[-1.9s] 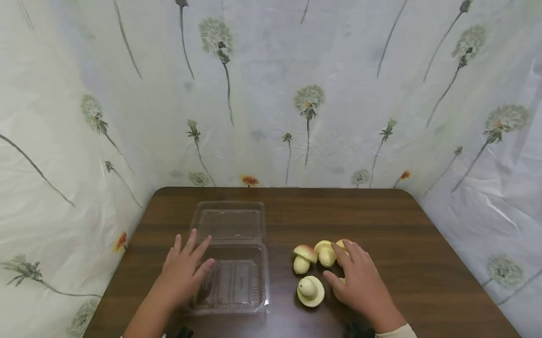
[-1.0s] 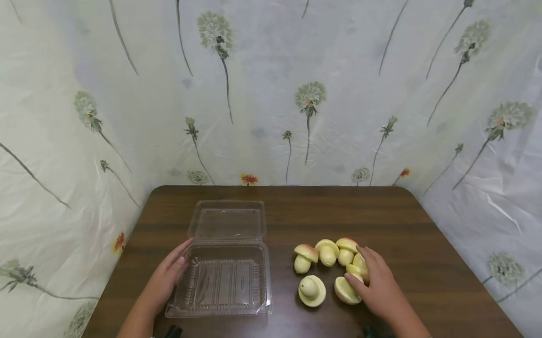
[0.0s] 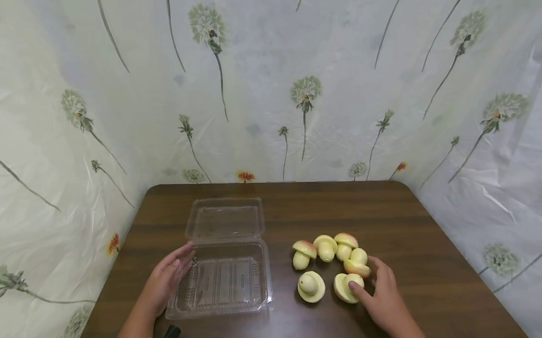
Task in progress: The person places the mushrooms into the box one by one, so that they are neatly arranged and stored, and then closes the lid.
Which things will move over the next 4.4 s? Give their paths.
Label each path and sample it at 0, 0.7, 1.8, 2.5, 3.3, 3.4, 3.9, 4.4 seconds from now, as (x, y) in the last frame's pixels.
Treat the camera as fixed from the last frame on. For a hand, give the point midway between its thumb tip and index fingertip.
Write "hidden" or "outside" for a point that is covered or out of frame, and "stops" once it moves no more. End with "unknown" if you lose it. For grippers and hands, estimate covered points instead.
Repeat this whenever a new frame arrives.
yellow toy mushroom with red-tinged cap: (348, 287) (348, 288) (345, 293) (344, 287) (331, 283) (328, 283) (314, 279) (303, 278)
right hand: (367, 264) (365, 276) (352, 282) (353, 275) (342, 266) (339, 265) (326, 261) (313, 261)

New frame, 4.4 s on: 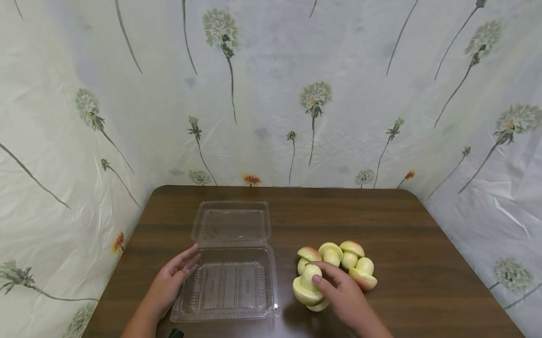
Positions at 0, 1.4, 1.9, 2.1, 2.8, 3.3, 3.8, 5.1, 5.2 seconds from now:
yellow toy mushroom with red-tinged cap: (308, 285) (267, 286) (251, 284) (247, 285) (233, 284) (220, 286) (210, 283) (205, 296) (205, 296)
right hand: (318, 267) (279, 269) (263, 267) (259, 266) (244, 266) (231, 268) (222, 266) (215, 281) (215, 282)

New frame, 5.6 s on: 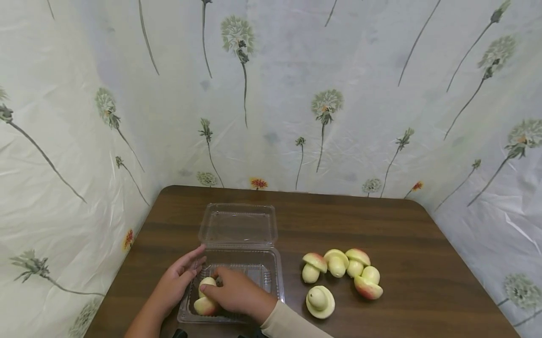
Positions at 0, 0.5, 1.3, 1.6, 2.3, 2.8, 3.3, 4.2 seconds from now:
right hand: (218, 281) (215, 282) (213, 284) (216, 281) (225, 281) (234, 286) (248, 293) (282, 285)

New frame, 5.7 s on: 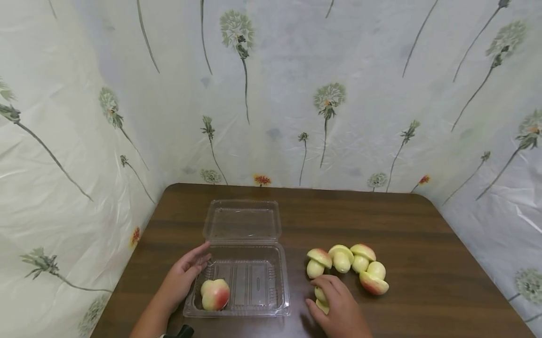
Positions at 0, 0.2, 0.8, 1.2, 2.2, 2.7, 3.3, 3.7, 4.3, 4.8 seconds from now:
yellow toy mushroom with red-tinged cap: (324, 299) (326, 298) (328, 301) (326, 302) (319, 298) (317, 296) (308, 296) (299, 292) (286, 290) (275, 287)
right hand: (318, 287) (321, 287) (324, 290) (324, 291) (318, 288) (316, 284) (307, 285) (297, 283) (284, 280) (273, 277)

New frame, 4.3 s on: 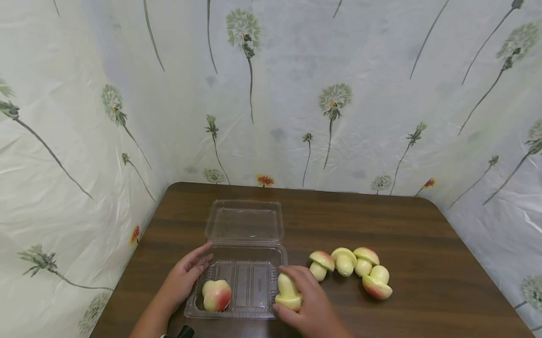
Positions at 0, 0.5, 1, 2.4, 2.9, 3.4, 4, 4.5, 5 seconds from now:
yellow toy mushroom with red-tinged cap: (289, 293) (277, 290) (267, 291) (247, 289) (244, 291) (243, 293) (242, 294) stops
right hand: (286, 282) (276, 279) (266, 282) (246, 281) (245, 282) (244, 285) (243, 288) (241, 288) (239, 291)

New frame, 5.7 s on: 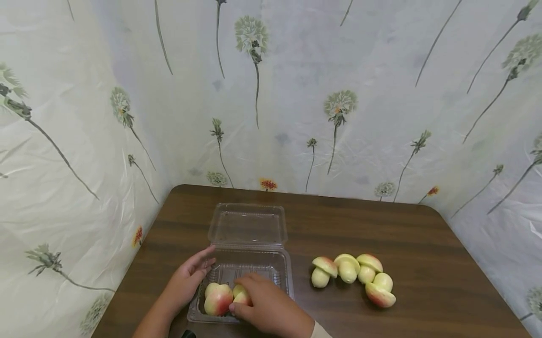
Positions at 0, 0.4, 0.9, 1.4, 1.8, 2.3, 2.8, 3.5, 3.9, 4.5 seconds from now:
right hand: (244, 290) (248, 283) (267, 274) (287, 274) (305, 276) (328, 275) (354, 281) (384, 277) stops

